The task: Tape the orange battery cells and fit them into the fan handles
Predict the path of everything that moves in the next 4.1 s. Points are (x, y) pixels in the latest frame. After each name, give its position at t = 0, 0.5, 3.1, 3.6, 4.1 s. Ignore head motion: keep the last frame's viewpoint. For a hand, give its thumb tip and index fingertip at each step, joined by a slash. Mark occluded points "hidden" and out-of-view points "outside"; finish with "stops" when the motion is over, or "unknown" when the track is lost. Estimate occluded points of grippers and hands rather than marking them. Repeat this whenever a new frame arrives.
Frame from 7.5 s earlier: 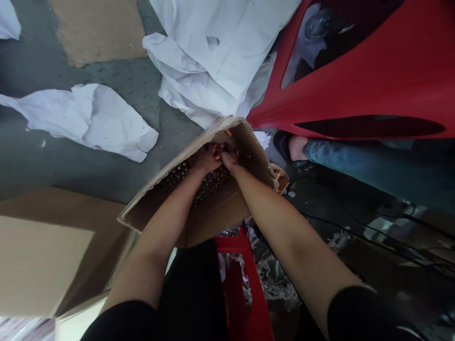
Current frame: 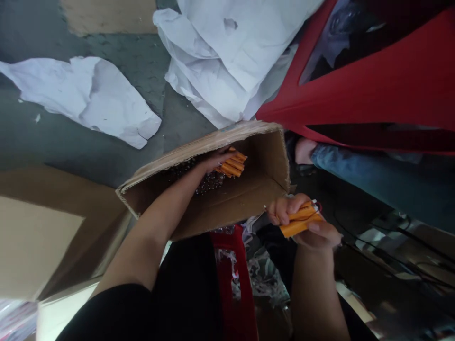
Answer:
cardboard tray of orange batteries: hidden (268, 180) (287, 281) hidden outside
handful of orange batteries: (301, 219) (266, 189) hidden hidden hidden
handful of orange batteries: (232, 164) (255, 217) hidden hidden hidden
left hand: (240, 152)/(238, 153) (265, 205)/(255, 191) (289, 263)/(273, 269) unknown
right hand: (313, 222)/(293, 213) (268, 184)/(274, 180) (293, 289)/(287, 282) unknown

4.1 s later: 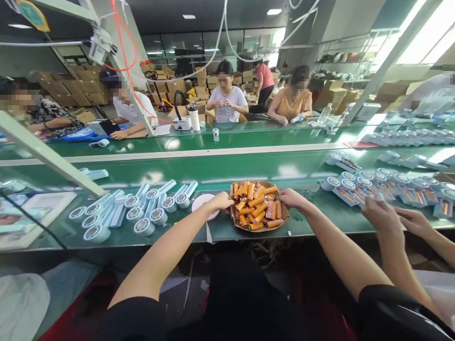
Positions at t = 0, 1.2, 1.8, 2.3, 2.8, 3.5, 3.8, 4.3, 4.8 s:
white tape roll: (205, 207) (209, 216) (215, 216) (214, 215) stops
orange battery cell: hidden (242, 200) (242, 212) (241, 212) (240, 206) (289, 189) (298, 186) (294, 188) (319, 212)
light blue fan housing: (186, 195) (186, 195) (186, 195) (186, 195) (186, 195) (186, 195) (193, 188) (195, 191) (216, 181)
left hand: (238, 202)/(233, 208) (203, 230)/(211, 221) (205, 227)/(216, 221) (204, 226)/(216, 220) unknown
right hand: (275, 200)/(278, 204) (240, 202)/(238, 197) (238, 207)/(238, 214) (239, 207)/(247, 218) (238, 208)/(236, 202) (288, 186)/(298, 176) (293, 187)/(303, 180) (300, 187)/(295, 180) (314, 211)/(325, 204)

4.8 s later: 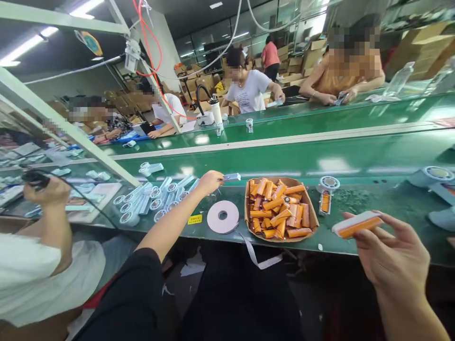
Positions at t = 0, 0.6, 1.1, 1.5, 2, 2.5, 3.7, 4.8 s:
white tape roll: (223, 217) (223, 217) (223, 217) (223, 217) (223, 217) (219, 226) (215, 191) (221, 207)
orange battery cell: (358, 225) (253, 159) (252, 166) (252, 169) (261, 159) stops
orange battery cell: hidden hidden hidden hidden hidden (248, 163) (228, 184) (253, 157)
light blue fan housing: (227, 177) (242, 167) (245, 167) (247, 168) (255, 158) stops
light blue fan housing: hidden (186, 194) (186, 194) (186, 194) (186, 194) (186, 194) (186, 194) (226, 169)
left hand: (218, 183)/(222, 185) (243, 167)/(245, 169) (247, 167)/(249, 168) (251, 165)/(252, 168) (236, 193)/(240, 188) (211, 242)/(221, 231) (206, 205)/(221, 198) (216, 177)/(221, 178)
right hand: (348, 222)/(369, 214) (255, 162)/(256, 157) (254, 171)/(252, 166) (252, 174)/(253, 172) (258, 183)/(254, 178) (265, 157)/(258, 165) (232, 203)/(235, 188) (270, 166)/(278, 157)

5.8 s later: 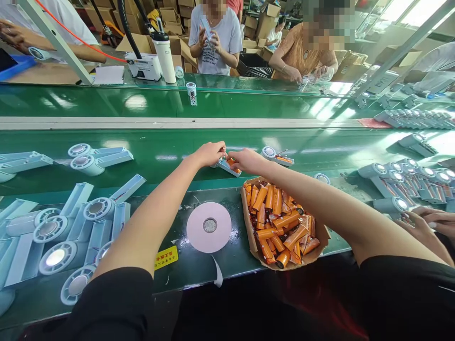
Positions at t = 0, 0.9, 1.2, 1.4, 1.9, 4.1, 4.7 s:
white tape roll: (209, 227) (209, 227) (208, 207) (197, 150) (216, 197) (191, 215) (191, 215)
orange battery cell: (232, 165) (267, 175) stops
orange battery cell: hidden hidden hidden hidden (284, 206) (236, 156) (233, 166)
light blue fan housing: (226, 165) (260, 174) stops
light blue fan housing: hidden (117, 248) (117, 248) (117, 248) (117, 248) hidden (225, 165)
left hand: (222, 155)/(224, 155) (200, 245)/(214, 226) (197, 229)/(210, 212) (203, 188)/(196, 160) (198, 219)/(233, 200) unknown
right hand: (233, 168)/(227, 162) (290, 205)/(279, 199) (265, 206)/(254, 196) (256, 204)/(248, 205) (287, 208)/(274, 188) (234, 160)/(231, 150) (233, 167)/(226, 164)

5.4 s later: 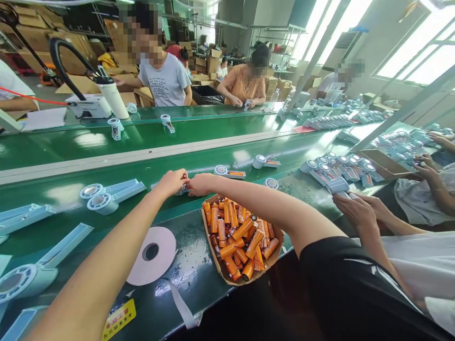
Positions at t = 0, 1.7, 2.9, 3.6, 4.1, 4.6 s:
orange battery cell: (237, 173) (246, 172) (261, 172) stops
orange battery cell: hidden (215, 187) (219, 183) (227, 249) (229, 300) outside
light blue fan housing: (229, 172) (239, 172) (253, 170) stops
light blue fan housing: (185, 189) (210, 185) (213, 183) (220, 255) outside outside
left hand: (186, 181)/(185, 183) (215, 187)/(210, 189) (204, 193)/(213, 179) (201, 246)/(210, 244) (210, 334)/(221, 334) (205, 338)/(215, 339)
right hand: (188, 197)/(186, 191) (247, 176)/(250, 174) (226, 178)/(222, 173) (235, 245)/(222, 245) outside (241, 316)/(239, 331)

